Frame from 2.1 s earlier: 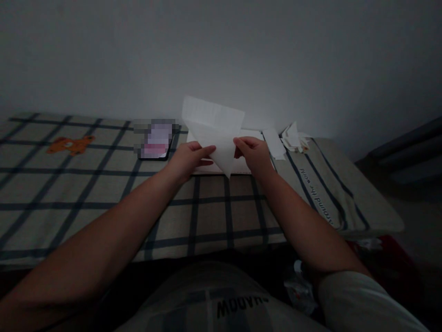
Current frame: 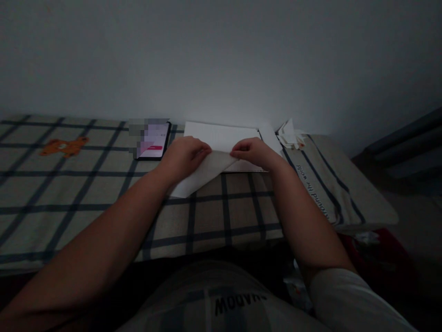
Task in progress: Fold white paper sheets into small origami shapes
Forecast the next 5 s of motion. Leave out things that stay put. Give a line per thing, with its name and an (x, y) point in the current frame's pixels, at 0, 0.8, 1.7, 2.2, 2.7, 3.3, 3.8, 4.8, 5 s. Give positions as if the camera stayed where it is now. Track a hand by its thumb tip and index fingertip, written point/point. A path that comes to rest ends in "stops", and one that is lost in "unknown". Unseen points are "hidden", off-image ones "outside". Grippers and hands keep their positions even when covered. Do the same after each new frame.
diagonally folded white paper sheet: (206, 170) (209, 169) (209, 188) (209, 188) (209, 188) (209, 186) (218, 177) stops
left hand: (210, 152)/(211, 156) (208, 146)/(209, 148) (216, 155)/(214, 164) (216, 156)/(216, 163) (217, 157)/(215, 166) (214, 153)/(213, 161) (217, 161)/(214, 164) stops
right hand: (230, 154)/(232, 158) (230, 136)/(239, 143) (218, 146)/(226, 153) (218, 145)/(227, 153) (223, 139)/(229, 150) (220, 142)/(225, 155) (228, 141)/(233, 147) stops

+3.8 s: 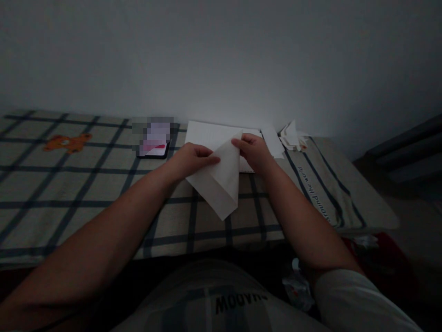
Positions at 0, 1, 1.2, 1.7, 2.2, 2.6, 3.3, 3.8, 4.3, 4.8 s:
diagonally folded white paper sheet: (220, 177) (222, 176) (221, 175) (222, 178) (222, 175) (225, 169) (226, 166) (221, 167) (222, 170) (221, 173)
left hand: (220, 161)/(217, 164) (220, 162)/(215, 168) (220, 159)/(217, 166) (220, 161)/(216, 168) (219, 159)/(213, 168) (221, 160)/(218, 161) (222, 158)/(220, 155) (217, 151)/(215, 155) (216, 152)/(214, 155) (217, 155)/(214, 158)

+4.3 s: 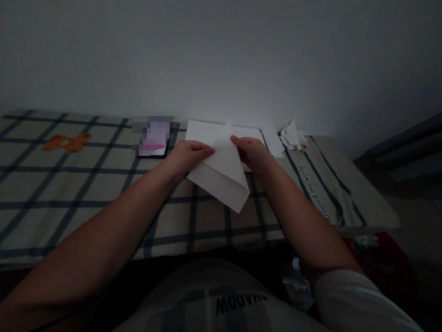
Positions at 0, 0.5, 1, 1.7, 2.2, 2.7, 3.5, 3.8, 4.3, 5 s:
diagonally folded white paper sheet: (222, 170) (221, 173) (220, 176) (218, 179) (221, 174) (220, 167) (217, 159) (215, 155) (216, 156) (213, 158)
left hand: (216, 151)/(214, 154) (216, 154)/(214, 158) (217, 158)/(215, 161) (219, 162)/(216, 164) (216, 157)/(214, 160) (213, 151)/(212, 154) (209, 145)/(207, 147) (207, 143)/(205, 145) (208, 148)/(201, 153) (201, 139)/(194, 118)
right hand: (228, 137)/(234, 148) (230, 140)/(232, 145) (230, 139)/(231, 143) (235, 132)/(241, 142) (228, 143)/(230, 146) (225, 146)/(229, 151) (223, 147)/(228, 152) (223, 149)/(227, 153) (223, 152)/(227, 156) (224, 154)/(226, 157)

